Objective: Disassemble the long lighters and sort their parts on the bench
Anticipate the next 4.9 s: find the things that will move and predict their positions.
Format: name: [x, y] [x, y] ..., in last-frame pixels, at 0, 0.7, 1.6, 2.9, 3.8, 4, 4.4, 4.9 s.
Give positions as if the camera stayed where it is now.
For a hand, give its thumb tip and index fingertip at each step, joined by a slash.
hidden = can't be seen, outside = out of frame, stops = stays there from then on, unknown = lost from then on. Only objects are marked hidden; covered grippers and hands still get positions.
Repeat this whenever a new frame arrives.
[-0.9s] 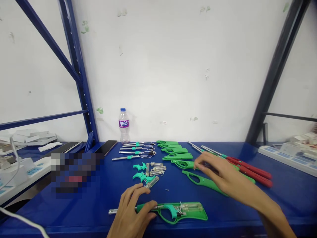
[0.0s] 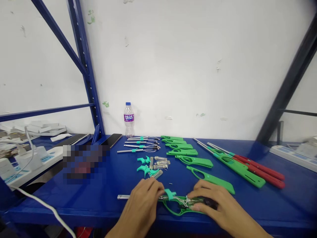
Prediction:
green lighter casing, lower half: [184, 206] [189, 206] [186, 202] [180, 208] [179, 202] [179, 202] [178, 204] [176, 203]
teal lighter trigger: [170, 194] [162, 179] stops
clear lighter fuel tank: [194, 200] [195, 200] [189, 191] [181, 199] [180, 182] stops
metal nozzle tube with wires: [127, 197] [135, 194] [131, 201] [129, 200] [155, 197] [155, 197] [119, 200] [123, 191]
small screwdriver with red and blue handle: [209, 203] [209, 204] [204, 199] [201, 214] [201, 203] [202, 205] [202, 216] [200, 215]
left hand: [159, 188]/[164, 195] [171, 199]/[178, 197] [166, 194]/[173, 200] [167, 198]/[176, 200] [154, 187]/[160, 184] [153, 183]/[161, 181] [151, 199]/[161, 197] [140, 196]/[159, 188]
right hand: [190, 204]/[188, 204] [192, 202]/[186, 201] [196, 188]/[186, 186] [187, 202]/[177, 198] [191, 189]/[181, 183] [191, 190]/[181, 183] [184, 201]/[178, 199] [186, 200]/[176, 198]

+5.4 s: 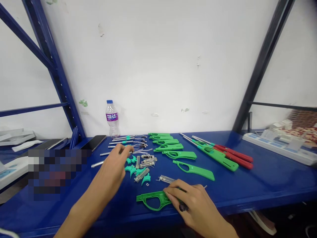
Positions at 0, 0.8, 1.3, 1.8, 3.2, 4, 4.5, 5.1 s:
green lighter casing, lower half: [161, 199] [163, 201] [196, 172] [193, 168] [185, 172] [184, 165] stops
green lighter casing, upper half: [195, 170] [195, 170] [195, 170] [195, 170] [186, 170] [182, 163] stops
clear lighter fuel tank: [167, 180] [167, 180] [169, 179] [148, 177] [150, 174] [150, 174] [144, 178] [144, 178]
metal nozzle tube with wires: [103, 163] [103, 157] [115, 154] stops
small screwdriver with red and blue handle: [183, 207] [184, 207] [223, 184] [215, 177] [208, 182] [274, 189] [264, 183] [242, 168]
long green lighter: [218, 156] [218, 156] [218, 156] [218, 156] [218, 156] [218, 158] [197, 170] [151, 197]
left hand: [119, 162]/[133, 153] [124, 152]/[129, 150] [155, 174]/[162, 168] [149, 176]/[151, 176] [145, 173]/[151, 174] [146, 173]/[150, 174] unknown
right hand: [172, 194]/[164, 196] [166, 210]/[161, 196] [195, 182]/[197, 176] [201, 170]/[196, 167] [192, 174]/[190, 171] [221, 161]/[222, 159] unknown

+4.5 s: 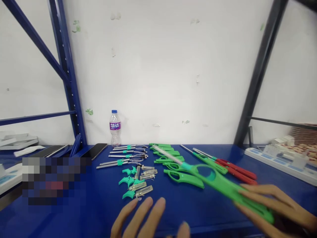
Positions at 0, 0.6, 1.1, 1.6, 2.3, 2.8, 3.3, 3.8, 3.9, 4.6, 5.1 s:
small screwdriver with red and blue handle: [270, 206] [243, 187] [202, 192] [203, 188] [179, 189] [184, 182] [187, 194] [185, 195] [189, 198] [185, 197] [189, 194]
long green lighter: [200, 187] [152, 214] stops

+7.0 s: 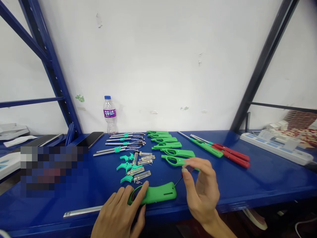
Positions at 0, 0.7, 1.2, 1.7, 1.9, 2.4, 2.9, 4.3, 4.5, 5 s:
small screwdriver with red and blue handle: [186, 171] [179, 164] [168, 168] [165, 169] stops
long green lighter: [149, 195] [149, 194] [149, 194] [149, 195] [149, 194] [155, 192] [154, 195] [149, 200] [150, 198] [152, 195]
left hand: [139, 203]/[148, 182] [140, 203]/[148, 181] [139, 205]/[148, 182] [138, 205]/[146, 182] [139, 205]/[145, 181] [133, 205]/[135, 192] [133, 206]/[136, 197] unknown
right hand: [187, 171]/[188, 164] [186, 164]/[183, 158] [174, 164]/[167, 167] [149, 209]/[150, 190] [150, 200]/[149, 188] [165, 175]/[175, 193] [162, 180]/[168, 195] [147, 210]/[149, 191] [148, 216]/[147, 192] [149, 212]/[147, 190]

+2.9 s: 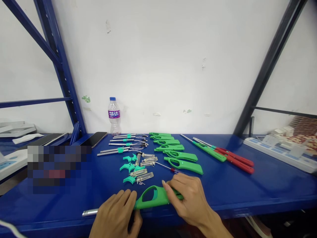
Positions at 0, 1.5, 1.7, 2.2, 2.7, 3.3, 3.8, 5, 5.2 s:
long green lighter: [158, 196] [152, 201] [153, 199] [155, 197] [157, 193] [161, 195] [162, 197] [162, 195] [162, 193]
green lighter casing, upper half: hidden hidden hidden hidden [165, 190] [186, 160] [207, 173] [214, 176] [214, 176]
right hand: [166, 182]/[171, 197] [151, 211]/[152, 192] [151, 218]/[150, 193] [152, 214]/[150, 191] [156, 200]/[152, 184] [192, 169]/[188, 162] [202, 177]/[199, 167] [185, 197]/[180, 182] [186, 193]/[179, 177]

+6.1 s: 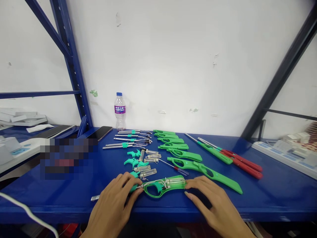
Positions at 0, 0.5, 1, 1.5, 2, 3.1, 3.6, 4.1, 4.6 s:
clear lighter fuel tank: [175, 181] [175, 181] [175, 181] [175, 181] [175, 181] [174, 184] [172, 178] [174, 170] [170, 171]
right hand: [189, 194]/[184, 190] [190, 193]/[187, 194] [193, 188]/[191, 187] [163, 171]/[162, 174] [159, 161]/[155, 164] [172, 187]/[168, 183] [176, 178]/[170, 182] [172, 176]/[164, 176] [168, 174]/[167, 180]

